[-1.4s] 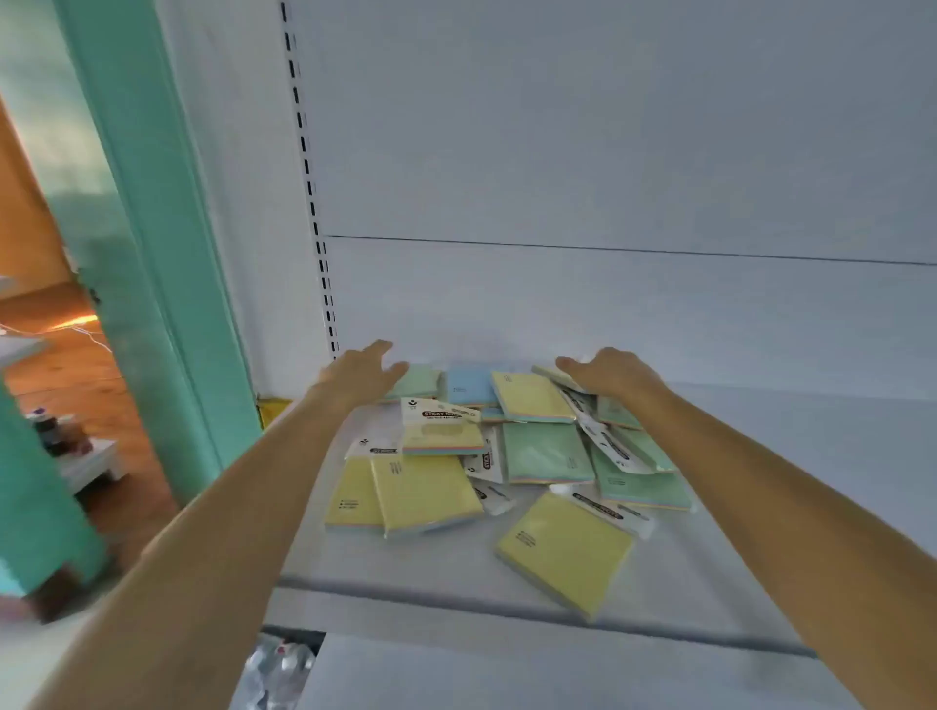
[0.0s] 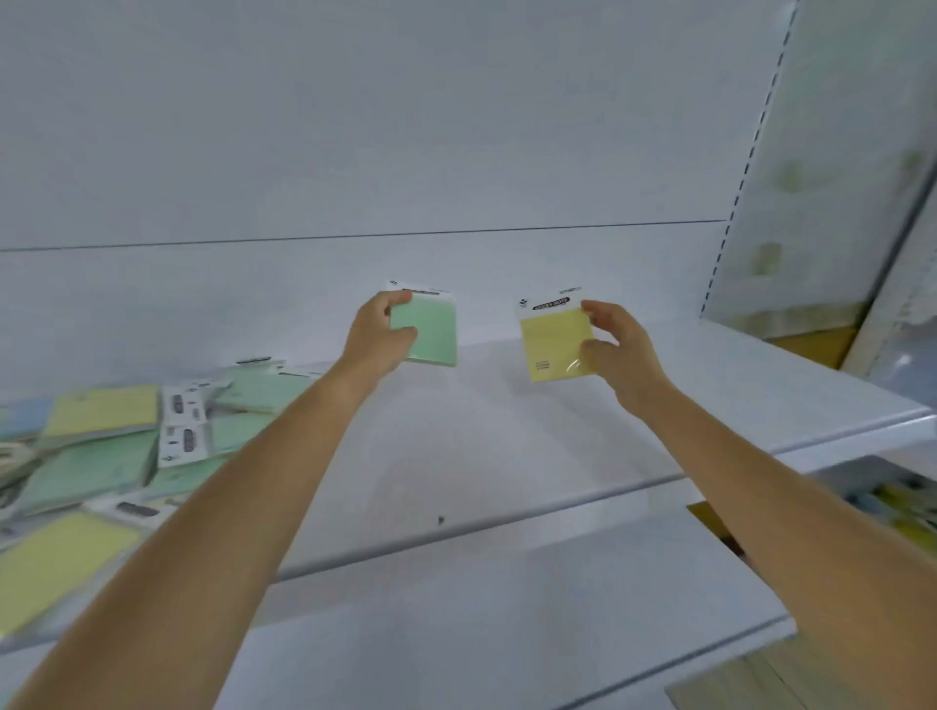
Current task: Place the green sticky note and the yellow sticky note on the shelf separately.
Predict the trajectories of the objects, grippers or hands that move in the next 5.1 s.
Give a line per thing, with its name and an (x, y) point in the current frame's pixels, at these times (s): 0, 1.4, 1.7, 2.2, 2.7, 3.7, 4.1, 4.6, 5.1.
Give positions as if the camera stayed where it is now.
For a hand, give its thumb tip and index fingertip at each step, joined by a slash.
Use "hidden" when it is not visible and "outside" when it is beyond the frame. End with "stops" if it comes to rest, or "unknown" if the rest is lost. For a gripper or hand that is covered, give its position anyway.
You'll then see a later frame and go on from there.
green sticky note pack: (425, 326) (627, 342) stops
yellow sticky note pack: (556, 340) (708, 334) (709, 332) (714, 333) stops
yellow sticky note pack: (105, 411) (105, 411) (105, 411) (105, 411) (105, 411) (105, 411) (119, 413) (160, 354) (477, 343)
green sticky note pack: (266, 389) (266, 389) (266, 389) (266, 389) (266, 389) (260, 383) (268, 363) (315, 351) (589, 366)
left hand: (408, 328)/(407, 291) (630, 339)/(614, 330) (658, 339)/(636, 332) (661, 328)/(638, 316) (483, 327)/(457, 308) (91, 379)/(79, 360) (118, 405)/(101, 377) (142, 346)/(130, 327) (468, 340)/(443, 325)
right hand: (591, 349)/(580, 308) (744, 329)/(724, 315) (717, 337)/(708, 336) (713, 330)/(698, 315) (544, 378)/(516, 358) (267, 388)/(279, 359) (288, 373)/(278, 340) (343, 365)/(336, 333) (623, 379)/(614, 346)

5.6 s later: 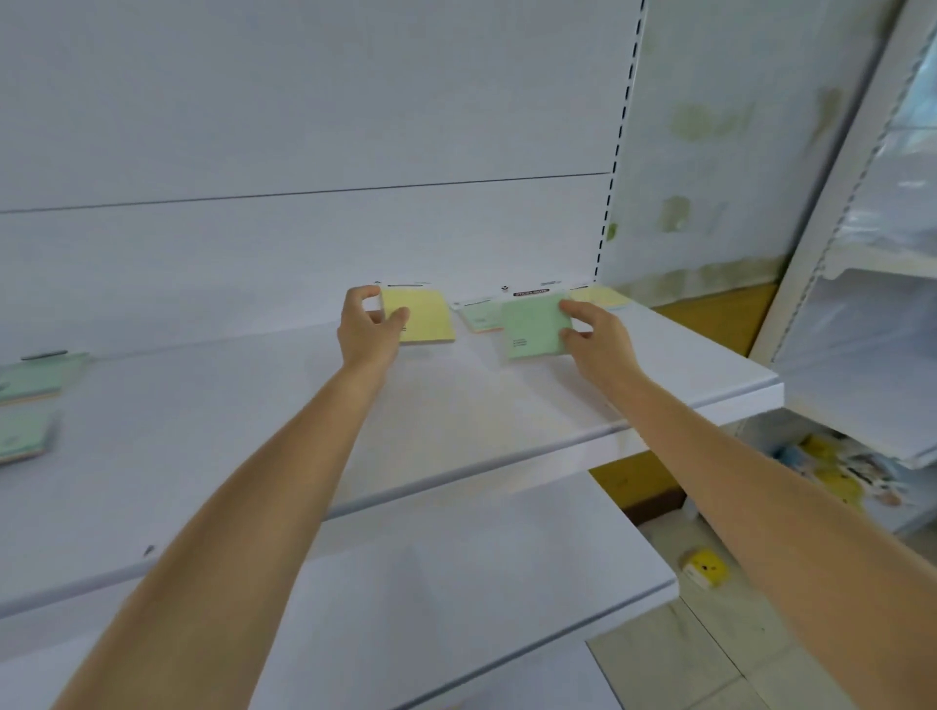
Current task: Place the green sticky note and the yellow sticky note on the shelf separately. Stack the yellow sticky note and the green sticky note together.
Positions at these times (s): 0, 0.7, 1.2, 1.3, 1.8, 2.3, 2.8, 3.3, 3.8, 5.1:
yellow sticky note pack: (416, 313) (419, 289) (551, 263) (575, 266) (597, 292) stops
green sticky note pack: (536, 322) (490, 309) stops
blue sticky note pack: hidden hidden hidden hidden hidden hidden hidden hidden outside (136, 309)
green sticky note pack: (37, 376) (37, 376) (37, 376) (37, 376) (37, 376) (37, 376) (37, 376) (37, 376) (34, 371) (275, 334)
left hand: (405, 306)/(380, 289) (409, 285)/(385, 272) (545, 257)/(535, 252) (571, 258)/(558, 254) (591, 304)/(583, 295) (593, 275)/(582, 262) (399, 288)/(385, 272) outside outside (83, 325)/(94, 289)
right hand: (567, 329)/(562, 300) (520, 305)/(514, 304) (614, 330)/(611, 320) (618, 329)/(614, 318) (618, 327)/(616, 326) (618, 326)/(609, 300) (441, 370)/(424, 337) (58, 444)/(46, 405) (0, 373)/(26, 352) (294, 355)/(287, 309)

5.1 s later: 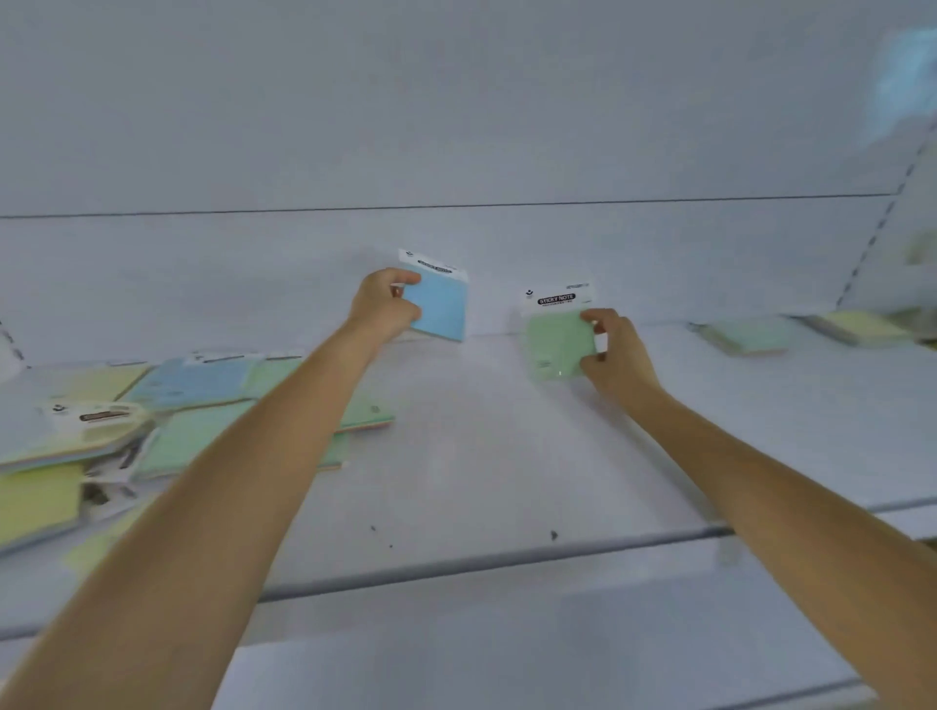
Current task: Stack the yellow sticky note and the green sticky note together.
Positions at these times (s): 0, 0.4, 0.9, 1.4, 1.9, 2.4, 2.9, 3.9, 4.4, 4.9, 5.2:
blue sticky note pack: (435, 302) (603, 340) (627, 349) (615, 348) stops
green sticky note pack: (559, 338) (758, 353) (773, 351) (782, 302) (753, 327) stops
blue sticky note pack: (198, 381) (198, 381) (198, 381) (198, 381) (198, 381) (198, 381) (198, 381) (220, 378) (209, 350) (371, 315) (530, 315)
green sticky note pack: (363, 410) (363, 410) (363, 410) (363, 410) (363, 410) (363, 410) (363, 410) (350, 408) (362, 370) (498, 373) (676, 377)
left hand: (415, 313)/(419, 281) (603, 352)/(588, 322) (635, 345)/(610, 330) (702, 345)/(676, 326) (768, 375)/(725, 351) (766, 390)/(725, 364) (559, 411)/(544, 411) (197, 377)/(177, 359) (175, 354)/(183, 310) (347, 327)/(353, 286) (514, 326)/(511, 286)
right hand: (593, 362)/(583, 316) (803, 381)/(793, 332) (821, 372)/(807, 326) (825, 322)/(805, 298) (779, 339)/(764, 325) (792, 334)/(776, 303) (567, 363)/(537, 338) (329, 413)/(298, 394) (382, 362)/(351, 338) (537, 385)/(512, 337) (718, 399)/(697, 347)

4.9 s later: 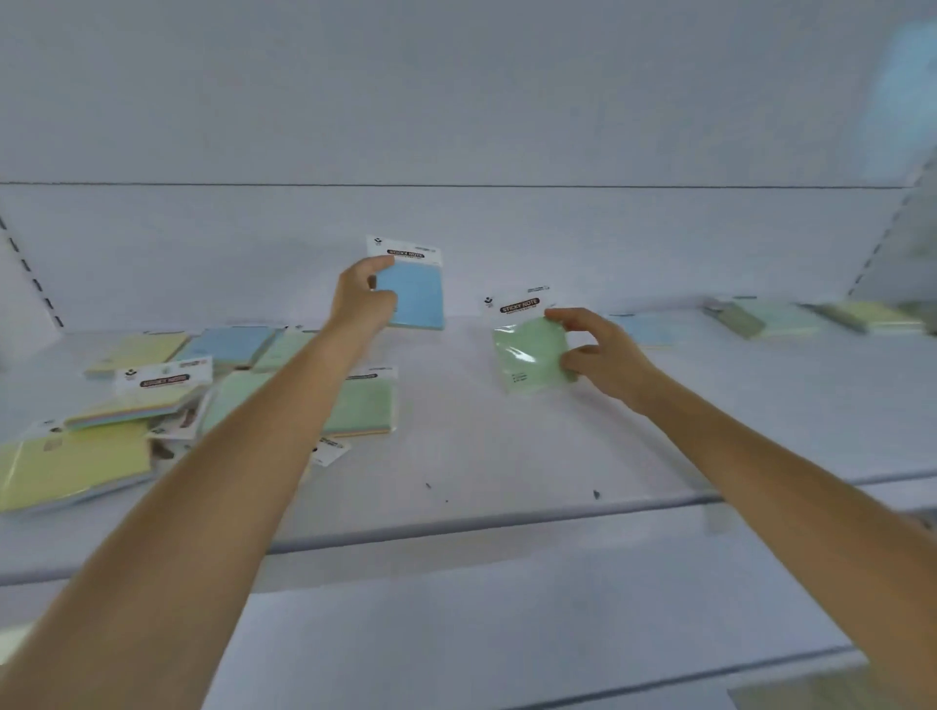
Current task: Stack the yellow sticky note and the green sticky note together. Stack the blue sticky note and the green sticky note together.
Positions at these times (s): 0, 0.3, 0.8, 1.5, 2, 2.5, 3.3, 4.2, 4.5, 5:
blue sticky note pack: (408, 290) (562, 294) (657, 311) (648, 320) (641, 327) stops
green sticky note pack: (531, 348) (690, 357) (779, 349) (800, 332) (748, 301) (742, 307) (760, 309) stops
green sticky note pack: (287, 348) (287, 348) (287, 348) (287, 348) (287, 348) (287, 348) (287, 348) (287, 348) (287, 348) (316, 343)
left hand: (387, 300)/(391, 260) (547, 304)/(543, 266) (649, 310)/(631, 291) (705, 310)/(688, 294) (765, 357)/(733, 347) (767, 359)/(735, 341) (612, 366)/(581, 342) (179, 357)/(178, 346) (209, 331)/(206, 319) (237, 342)/(211, 308)
right hand: (569, 361)/(545, 314) (740, 379)/(722, 328) (841, 364)/(831, 330) (879, 347)/(859, 315) (826, 300)/(798, 288) (793, 320)/(772, 307) (627, 339)/(600, 307) (288, 322)/(278, 304) (317, 328)/(311, 306) (320, 344)/(330, 314)

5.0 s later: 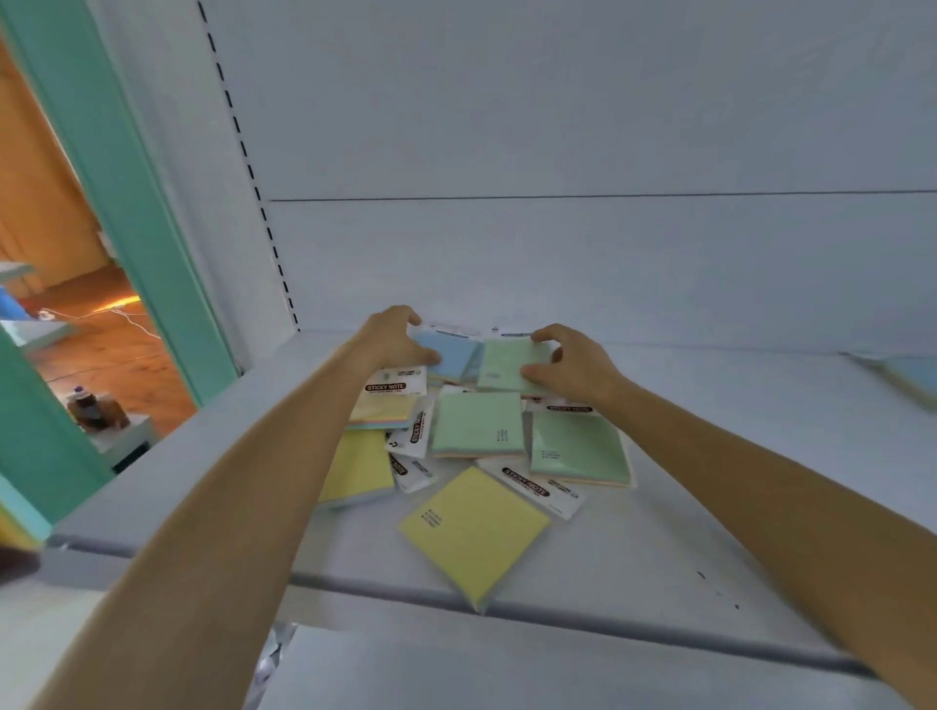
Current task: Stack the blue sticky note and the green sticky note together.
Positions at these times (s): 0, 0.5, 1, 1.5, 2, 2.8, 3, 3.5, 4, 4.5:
blue sticky note pack: (445, 353) (488, 300) (758, 328) outside outside outside stops
green sticky note pack: (512, 363) (598, 325) outside outside outside outside outside outside stops
left hand: (441, 356)/(416, 319) (476, 312)/(480, 271) (756, 340)/(741, 290) outside/(935, 326) (922, 366)/(903, 336) outside outside outside outside (566, 434)/(547, 415)
right hand: (524, 366)/(531, 334) (638, 335)/(625, 299) outside outside outside outside outside outside outside (668, 428)/(636, 384)

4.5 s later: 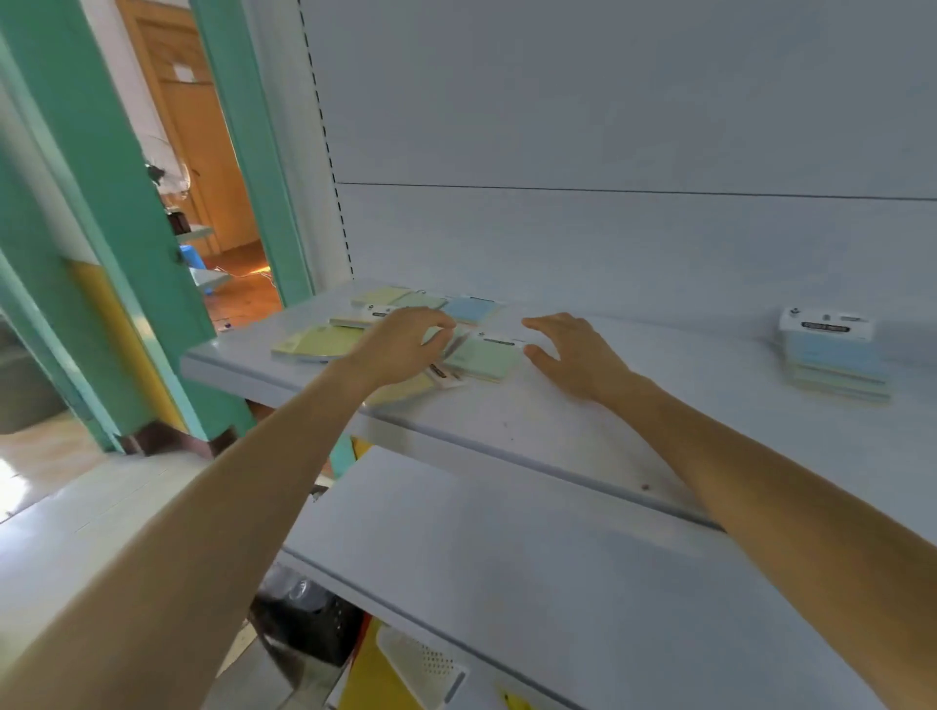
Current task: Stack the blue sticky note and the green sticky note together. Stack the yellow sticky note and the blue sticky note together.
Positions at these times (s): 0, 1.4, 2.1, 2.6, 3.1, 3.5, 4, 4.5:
yellow sticky note pack: (381, 296) (382, 275) (531, 245) (768, 288) (723, 300) (732, 299) outside outside
blue sticky note pack: (467, 309) (466, 292) (640, 316) (901, 384) (835, 329) (823, 338) stops
left hand: (446, 331)/(450, 326) (368, 273)/(377, 252) (511, 246)/(524, 218) (735, 288)/(749, 254) (697, 306)/(696, 272) (706, 304)/(708, 268) outside outside
right hand: (528, 346)/(525, 320) (469, 301)/(471, 270) (660, 334)/(655, 296) outside/(936, 361) (868, 343)/(873, 310) (861, 345)/(844, 338) outside outside

